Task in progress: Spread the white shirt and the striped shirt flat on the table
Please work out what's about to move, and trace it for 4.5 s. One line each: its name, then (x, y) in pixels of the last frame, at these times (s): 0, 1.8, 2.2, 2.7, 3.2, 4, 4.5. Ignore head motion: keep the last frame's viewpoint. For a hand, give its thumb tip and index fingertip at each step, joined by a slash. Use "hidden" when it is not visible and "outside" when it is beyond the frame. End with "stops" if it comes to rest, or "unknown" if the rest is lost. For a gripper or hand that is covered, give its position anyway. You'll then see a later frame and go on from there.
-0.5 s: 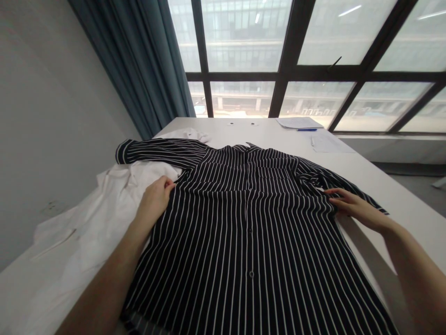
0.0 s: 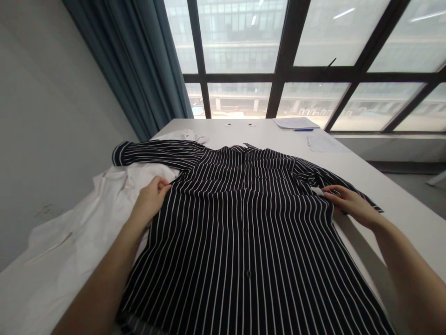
left hand: (170, 186)/(166, 186) (169, 210)/(164, 197) (169, 227)/(163, 209) (164, 248)/(158, 219) (159, 243)/(156, 221) (169, 211)/(167, 214) (155, 208)/(153, 214)

